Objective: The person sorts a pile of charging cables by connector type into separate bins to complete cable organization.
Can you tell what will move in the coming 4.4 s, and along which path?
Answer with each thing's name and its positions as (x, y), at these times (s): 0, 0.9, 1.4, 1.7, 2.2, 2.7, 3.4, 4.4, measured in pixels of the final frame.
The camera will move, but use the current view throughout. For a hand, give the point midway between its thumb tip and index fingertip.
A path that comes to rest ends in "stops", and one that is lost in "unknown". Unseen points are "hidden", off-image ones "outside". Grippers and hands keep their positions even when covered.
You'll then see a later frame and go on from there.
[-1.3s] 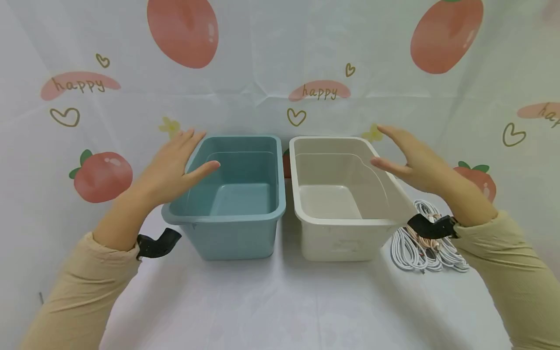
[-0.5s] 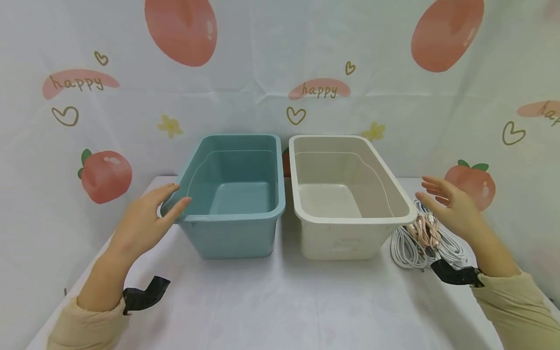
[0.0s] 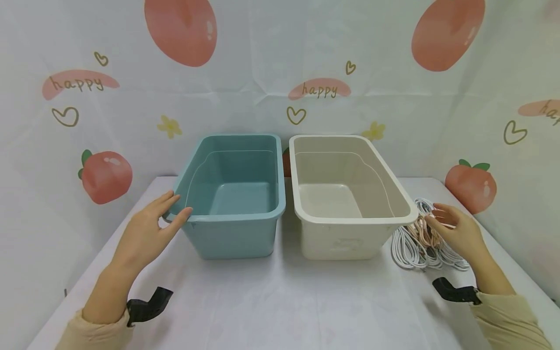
coiled pink charging cable: (430, 230) (430, 229) (431, 227) (432, 226) (433, 210) (432, 191) (430, 177) (425, 167)
right hand: (430, 212) (433, 234) (439, 234) (443, 231) (442, 216) (443, 198) (444, 183) (435, 174)

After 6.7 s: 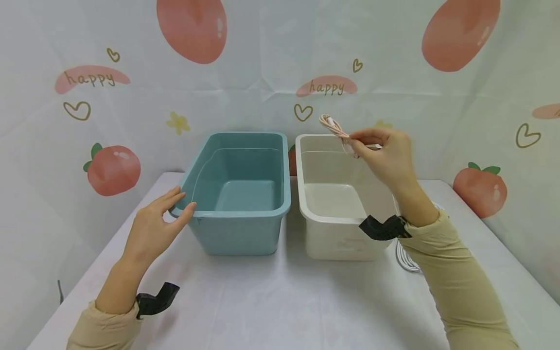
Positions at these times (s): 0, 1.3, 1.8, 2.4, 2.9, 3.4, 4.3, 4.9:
coiled pink charging cable: (338, 132) (256, 137) (247, 136) (238, 138) (236, 141) (240, 144) (268, 193) (268, 193)
right hand: (348, 138) (264, 140) (251, 137) (241, 136) (238, 139) (241, 143) (249, 142) (246, 140)

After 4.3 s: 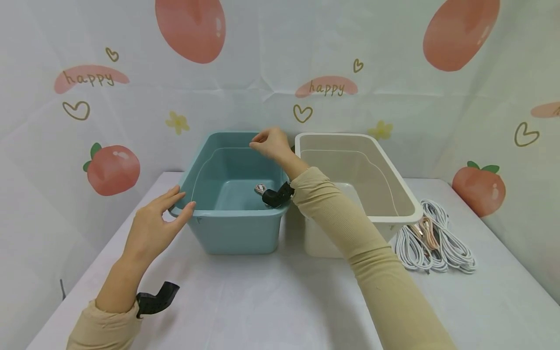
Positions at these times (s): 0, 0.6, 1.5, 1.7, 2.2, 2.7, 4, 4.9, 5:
right hand: (247, 143) (243, 140) (259, 132) (279, 136) (336, 144) (380, 155) (430, 199) (429, 227) (429, 229)

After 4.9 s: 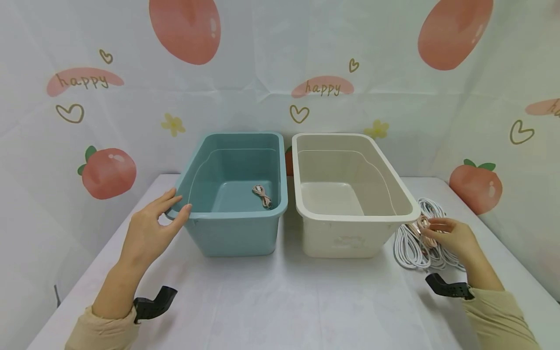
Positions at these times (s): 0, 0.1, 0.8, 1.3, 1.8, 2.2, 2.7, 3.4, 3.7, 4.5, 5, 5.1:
coiled pink charging cable: (425, 229) (425, 229) (423, 229) (427, 226) (429, 214) (434, 207) (437, 194) (429, 175) (418, 169) (384, 150) (367, 141) (363, 140)
right hand: (427, 226) (427, 228) (425, 231) (427, 226) (430, 215) (432, 208) (436, 195) (433, 180) (423, 173) (386, 155) (367, 146) (363, 144)

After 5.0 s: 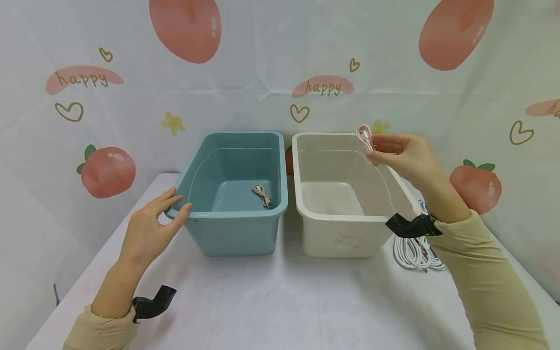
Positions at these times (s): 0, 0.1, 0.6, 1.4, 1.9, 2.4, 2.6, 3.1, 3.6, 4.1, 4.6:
coiled pink charging cable: (367, 141) (364, 140) (338, 137) (299, 134) (278, 134) (262, 136) (259, 137) (251, 143) (254, 147) (254, 197) (254, 197)
right hand: (367, 146) (364, 144) (337, 141) (298, 137) (275, 137) (258, 136) (252, 139) (244, 142) (247, 145) (252, 141) (249, 136)

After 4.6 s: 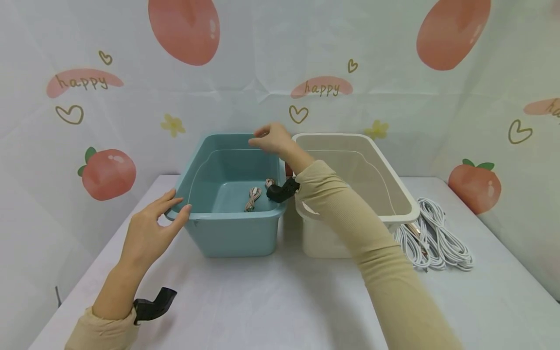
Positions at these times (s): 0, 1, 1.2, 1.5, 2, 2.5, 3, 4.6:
right hand: (248, 137) (318, 129) (340, 136) (370, 146) (411, 164) (420, 189) (412, 211) (415, 225)

